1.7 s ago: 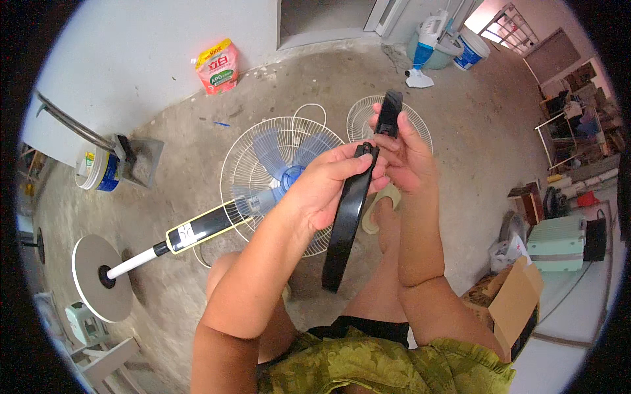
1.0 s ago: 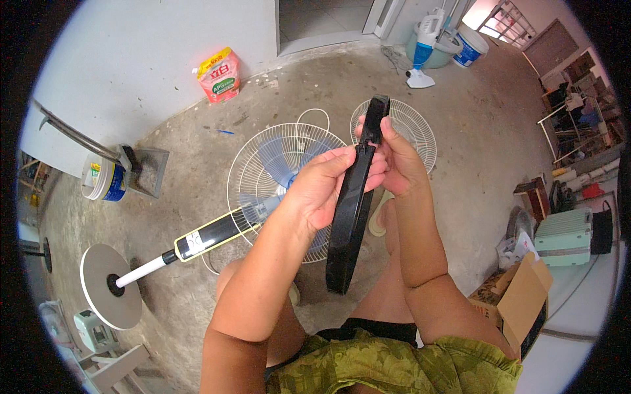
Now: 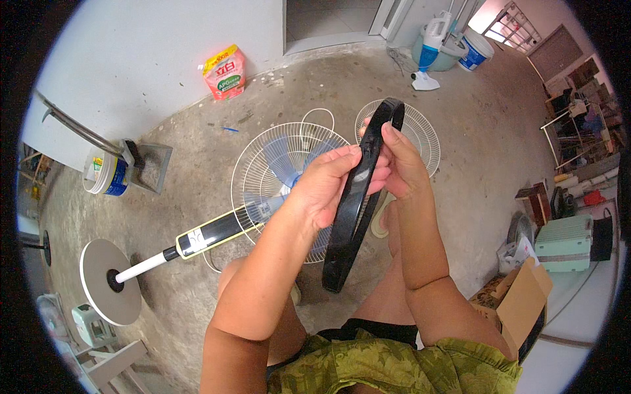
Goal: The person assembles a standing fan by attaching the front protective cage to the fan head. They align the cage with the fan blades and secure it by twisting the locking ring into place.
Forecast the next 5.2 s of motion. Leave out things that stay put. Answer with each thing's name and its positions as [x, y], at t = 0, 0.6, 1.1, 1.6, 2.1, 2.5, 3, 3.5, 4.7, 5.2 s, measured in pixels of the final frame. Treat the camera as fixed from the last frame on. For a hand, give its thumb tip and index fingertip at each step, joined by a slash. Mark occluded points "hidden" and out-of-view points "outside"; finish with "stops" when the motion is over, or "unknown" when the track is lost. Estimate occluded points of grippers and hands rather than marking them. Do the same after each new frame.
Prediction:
black plastic fan locking ring: [359, 194] [356, 185] [327, 182] [302, 180] [308, 187] [302, 194] [299, 189] [298, 178] [300, 188] [298, 192]
left hand: [359, 148]/[376, 151] [353, 159]/[329, 154] [271, 146]/[267, 151] [213, 146]/[223, 159] [232, 164]/[235, 173] [222, 190]/[229, 196] [224, 194]/[228, 198] [216, 205]/[220, 209] [222, 184]/[221, 192] [213, 204]/[208, 206]
right hand: [388, 123]/[368, 122] [353, 135]/[349, 129] [348, 136]/[336, 134] [384, 170]/[388, 168] [383, 175]/[379, 176] [375, 164]/[369, 169] [367, 160]/[363, 165] [366, 159]/[365, 176] [359, 159]/[358, 162] [360, 162]/[355, 163]

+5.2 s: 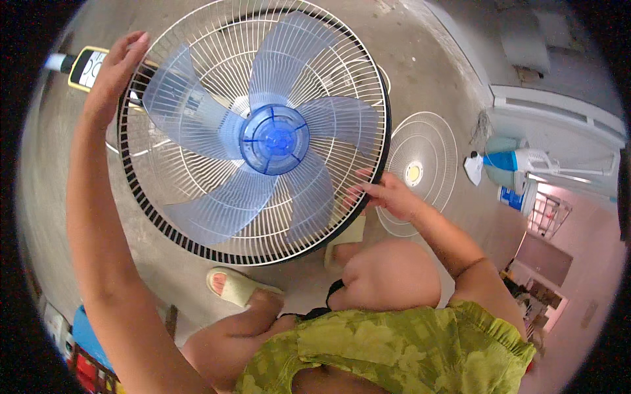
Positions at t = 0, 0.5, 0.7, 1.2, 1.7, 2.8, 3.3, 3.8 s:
black plastic fan locking ring: [254, 135] [274, 135] [271, 143] [263, 146] [257, 149] [256, 148] [252, 148] [258, 142]
left hand: [141, 41]/[142, 39] [159, 294]/[166, 293] [314, 259]/[316, 253] [336, 221]/[342, 211] [342, 225]/[343, 212] [338, 220]/[341, 208] stops
right hand: [365, 185]/[356, 174] [364, 190]/[356, 176] [363, 184]/[353, 170] [367, 185]/[353, 169] [370, 184]/[355, 170] [371, 182]/[358, 170] [380, 161]/[366, 157] [388, 144]/[380, 137]

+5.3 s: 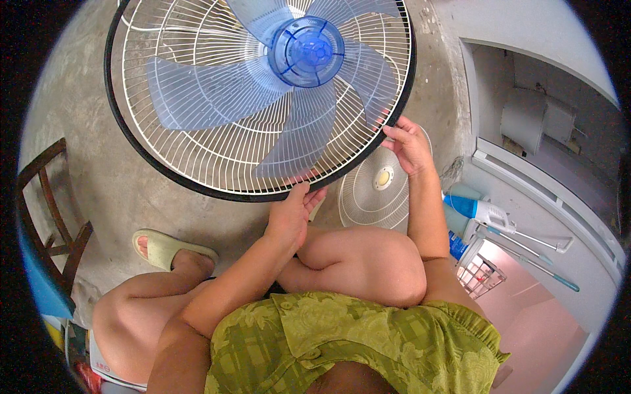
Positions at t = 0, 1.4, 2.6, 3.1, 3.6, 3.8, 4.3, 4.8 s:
black plastic fan locking ring: [260, 69] [259, 72] [254, 74] [258, 73] [280, 77] [281, 82] [285, 79] [296, 82]
left hand: [306, 183]/[309, 174] [307, 184]/[309, 176] [306, 182]/[311, 175] [305, 183]/[308, 176] [288, 190]/[288, 180] [283, 195]/[280, 187] stops
right hand: [385, 128]/[381, 112] [398, 117]/[385, 112] [398, 111]/[384, 111] [403, 84]/[394, 89] [393, 111]/[388, 114] [380, 122]/[376, 127] [381, 120]/[375, 121] [382, 118]/[376, 121]

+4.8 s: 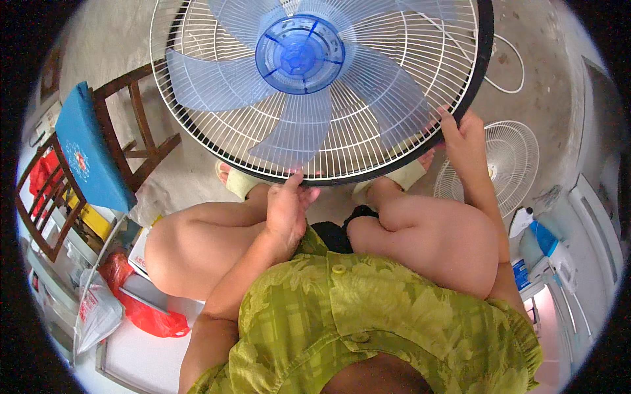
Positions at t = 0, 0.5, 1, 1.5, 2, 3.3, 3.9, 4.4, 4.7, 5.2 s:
black plastic fan locking ring: [327, 55] [310, 32] [311, 28] [310, 26] [312, 28] [299, 31] [298, 34] [298, 33] [299, 34] [289, 28]
left hand: [300, 172]/[304, 169] [311, 177]/[311, 171] [311, 173]/[319, 174] [312, 171]/[319, 171] [313, 172]/[317, 169] [316, 170]/[319, 165] [318, 171]/[319, 166] [317, 171]/[319, 167] [316, 170]/[324, 174] [323, 171]/[328, 171]
right hand: [442, 111]/[437, 113] [449, 116]/[448, 123] [449, 119]/[446, 128] [448, 116]/[444, 123] [450, 112]/[447, 121] [474, 12]/outside outside stops

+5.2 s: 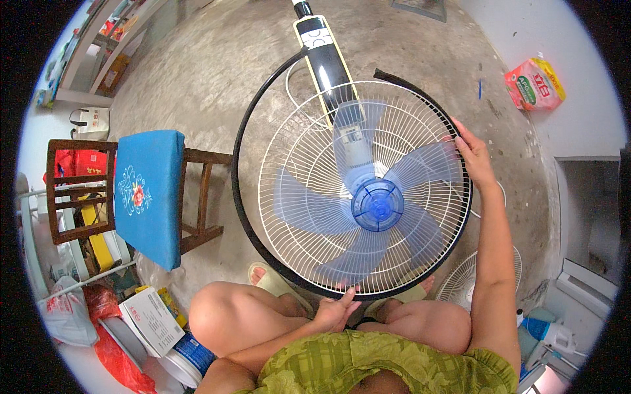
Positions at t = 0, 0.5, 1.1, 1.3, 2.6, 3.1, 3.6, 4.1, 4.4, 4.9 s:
black plastic fan locking ring: [352, 177] [350, 178] [363, 184] [362, 188] [361, 179] [363, 182] [369, 187] [365, 190] [363, 194] [367, 197]
left hand: [351, 289]/[354, 290] [357, 292]/[358, 290] [333, 282]/[323, 272] [289, 256]/[280, 250] [271, 131]/[273, 124] [274, 136]/[274, 130] [270, 126]/[268, 132] [274, 124]/[266, 120] [271, 125]/[264, 121] [283, 125]/[276, 131]
right hand: [456, 138]/[452, 119] [457, 135]/[451, 116] [456, 129]/[449, 110] [452, 128]/[444, 108] [450, 124]/[441, 105] [449, 123]/[439, 105] [451, 114]/[442, 96] [452, 113]/[444, 92] [452, 113]/[445, 91] [455, 115]/[449, 94]

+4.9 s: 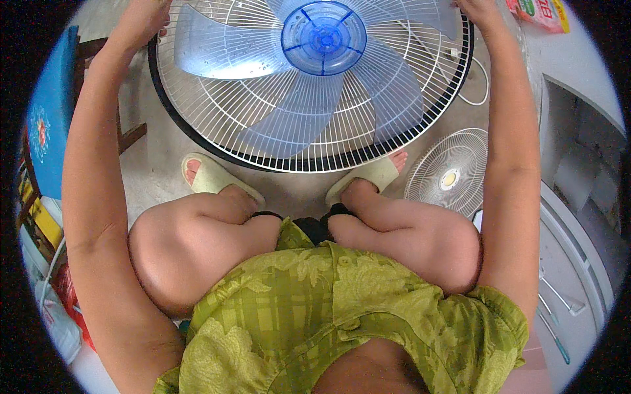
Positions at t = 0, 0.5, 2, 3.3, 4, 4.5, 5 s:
black plastic fan locking ring: [311, 44] [309, 46] [308, 53] [304, 56] [313, 37] [308, 52] [308, 52]
left hand: outside outside outside outside outside/[167, 0] outside outside
right hand: outside outside outside outside outside [465, 0]/[451, 4] [478, 3]/[456, 5]

